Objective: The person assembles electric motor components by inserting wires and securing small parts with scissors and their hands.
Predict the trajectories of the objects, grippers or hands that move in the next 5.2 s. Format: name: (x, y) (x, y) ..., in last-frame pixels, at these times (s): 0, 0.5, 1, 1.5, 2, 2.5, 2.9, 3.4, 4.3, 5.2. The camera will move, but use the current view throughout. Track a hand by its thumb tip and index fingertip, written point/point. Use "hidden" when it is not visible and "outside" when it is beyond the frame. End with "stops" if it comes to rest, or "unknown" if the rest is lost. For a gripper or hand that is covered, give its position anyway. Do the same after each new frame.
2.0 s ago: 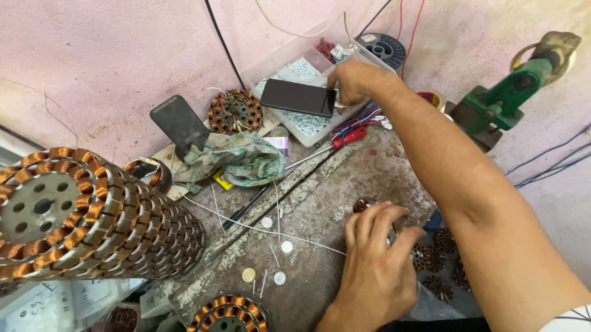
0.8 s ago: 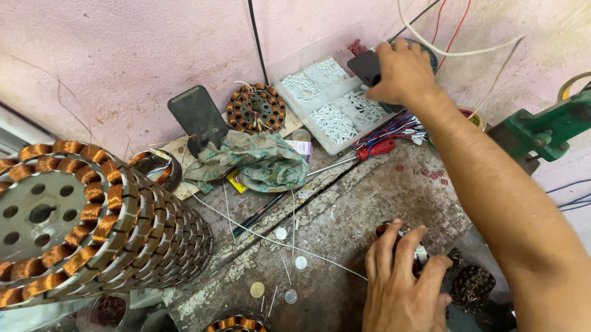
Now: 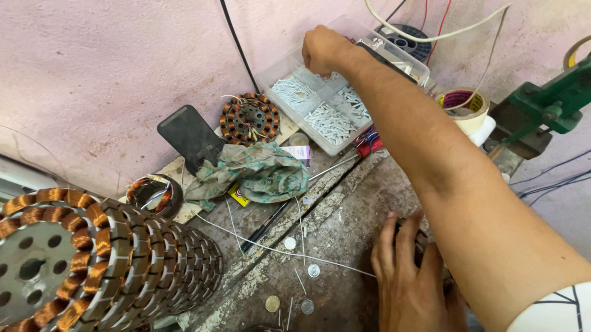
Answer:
copper-wound motor stator: (414, 243) (418, 253) (421, 246) (427, 250) (412, 218) (409, 228) stops
short white insulating sleeve: hidden (311, 53) (346, 94) outside outside outside outside outside outside outside
left hand: (469, 281)/(446, 233) (457, 276)/(435, 238) (456, 260)/(409, 210) (452, 247)/(412, 201) (432, 231)/(421, 178) outside outside outside outside outside
right hand: (323, 71)/(316, 71) (316, 55)/(316, 53) (358, 113)/(351, 97) outside/(561, 330) outside outside outside outside outside outside

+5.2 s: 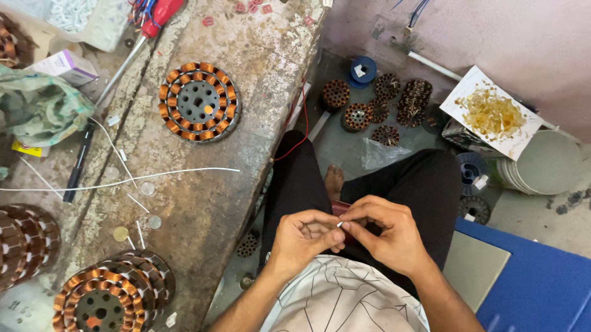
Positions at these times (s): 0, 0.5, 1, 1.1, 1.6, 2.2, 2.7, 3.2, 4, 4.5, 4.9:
blue-handled scissors: hidden hidden hidden (267, 141) (337, 177) (400, 221) (419, 229) (425, 224) (398, 193) (250, 59) (181, 67)
short white insulating sleeve: (339, 224) (315, 228) (314, 228) (314, 221) (324, 194) (405, 205) (418, 194) (420, 191) (378, 195) (295, 223) (277, 199)
left hand: (337, 231)/(340, 223) (306, 233)/(308, 234) (306, 233)/(307, 233) (307, 227)/(308, 227) (322, 204)/(321, 199) (394, 207)/(395, 202) (407, 190)/(405, 190) (409, 188)/(406, 189) (368, 197)/(365, 194) (285, 226)/(283, 224) (262, 206)/(260, 204)
right hand: (347, 226)/(343, 218) (272, 152)/(272, 139) (269, 129)/(279, 120) (270, 133)/(277, 121) (362, 196)/(361, 192) (380, 249)/(383, 230) (397, 276)/(397, 255) (401, 265)/(398, 251) (379, 230)/(390, 216) (298, 81)/(281, 65) (293, 195)/(286, 186)

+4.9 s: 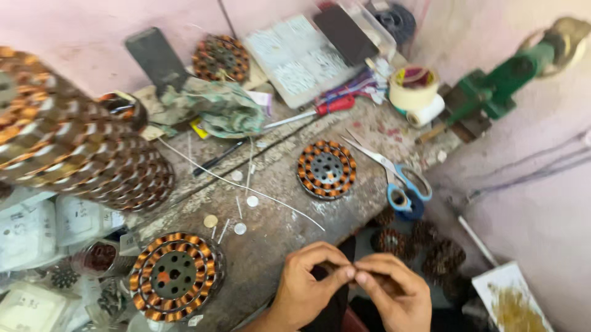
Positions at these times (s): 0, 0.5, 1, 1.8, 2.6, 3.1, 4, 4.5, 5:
copper-wound motor stator: (326, 169) (326, 169) (324, 187) (278, 225) (282, 227) (282, 225) (283, 232) (282, 235) (281, 238)
short white insulating sleeve: (354, 272) (390, 255) (343, 213) (335, 178) (331, 206) (328, 223) (304, 225) (289, 234) (285, 232)
left hand: (350, 270)/(347, 268) (359, 273)/(348, 235) (346, 206)/(315, 142) (292, 253)/(230, 184) (294, 251)/(258, 193) (298, 251)/(262, 199) (295, 264)/(260, 212) (298, 267)/(260, 220) (293, 267)/(257, 219)
right hand: (359, 277)/(357, 266) (384, 241)/(386, 236) (352, 213)/(352, 207) (339, 183)/(342, 177) (304, 245)/(303, 240) (321, 234)/(323, 227) (308, 231)/(308, 219) (299, 239)/(300, 228) (293, 239)/(294, 231)

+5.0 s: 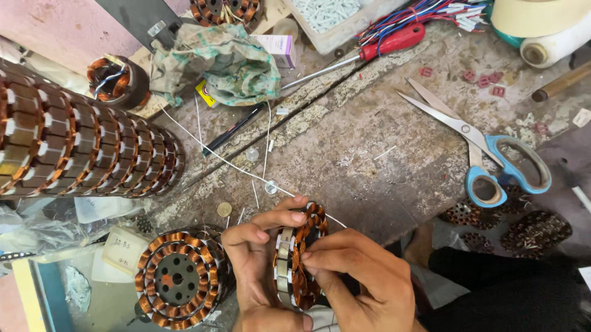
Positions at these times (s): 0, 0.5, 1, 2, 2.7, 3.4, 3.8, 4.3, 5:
copper-wound motor stator: (300, 256) (303, 260) (295, 258) outside (320, 310) (288, 299) (292, 307) (284, 303) (273, 306)
short white insulating sleeve: (301, 257) (310, 258) (301, 250) hidden (313, 291) hidden hidden hidden hidden
left hand: (308, 306)/(262, 237) (312, 312)/(267, 239) (305, 312)/(257, 230) outside outside/(275, 290) outside/(250, 286) outside/(247, 299) outside/(272, 327) (297, 320)/(289, 296)
right hand: (313, 266)/(312, 260) (320, 263)/(319, 255) (311, 255)/(313, 242) (279, 266)/(281, 255) (318, 294)/(322, 286) (307, 292)/(310, 294) (302, 304)/(297, 276) (351, 284)/(342, 273) (330, 293)/(326, 279)

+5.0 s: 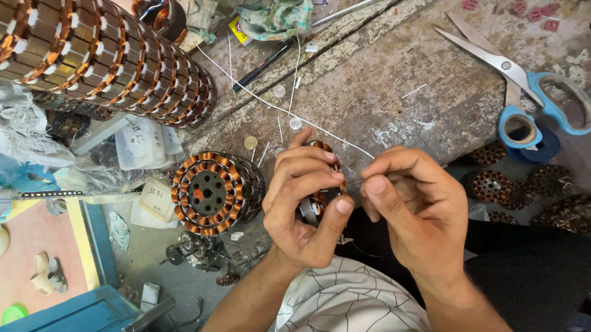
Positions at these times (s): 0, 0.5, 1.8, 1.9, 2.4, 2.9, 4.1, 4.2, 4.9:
copper-wound motor stator: (322, 184) (325, 195) (322, 189) (318, 187) (310, 182) (310, 183) (310, 179) stops
short white insulating sleeve: hidden hidden (325, 197) (322, 197) (318, 191) (331, 201) (320, 185) (321, 185) (346, 194)
left hand: (344, 197)/(338, 177) (347, 192)/(339, 186) (275, 261)/(264, 179) (267, 266)/(258, 184) (276, 257)/(262, 187) (280, 259)/(270, 194) (305, 228)/(288, 180) stops
right hand: (376, 182)/(371, 172) (365, 198)/(369, 184) (347, 206)/(348, 196) (347, 205)/(346, 197) (350, 197)/(352, 192) (336, 203)/(342, 185) (363, 198)/(362, 196) (365, 199)/(364, 197) (359, 193)/(359, 187)

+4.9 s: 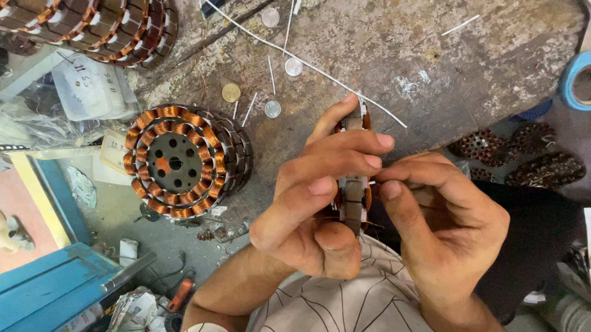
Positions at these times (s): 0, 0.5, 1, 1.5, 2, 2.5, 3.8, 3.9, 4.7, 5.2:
copper-wound motor stator: (354, 175) (348, 172) (344, 172) (339, 170) (338, 173) (347, 174) (357, 162) (357, 166) (363, 173) (365, 182)
left hand: (332, 247)/(322, 182) (329, 240)/(315, 177) (327, 242)/(316, 179) (324, 254)/(312, 184) (322, 258)/(312, 192) (322, 261)/(307, 199) (310, 183)/(248, 167) (281, 179)/(222, 165) (328, 186)/(340, 156) (320, 186)/(325, 178)
right hand: (390, 183)/(392, 175) (390, 174)/(392, 162) (376, 180)/(380, 167) (377, 188)/(387, 168) (378, 188)/(395, 183) (374, 196)/(387, 177) (380, 174)/(388, 165) (384, 171)/(390, 164) (405, 161)/(381, 134) (393, 184)/(368, 152)

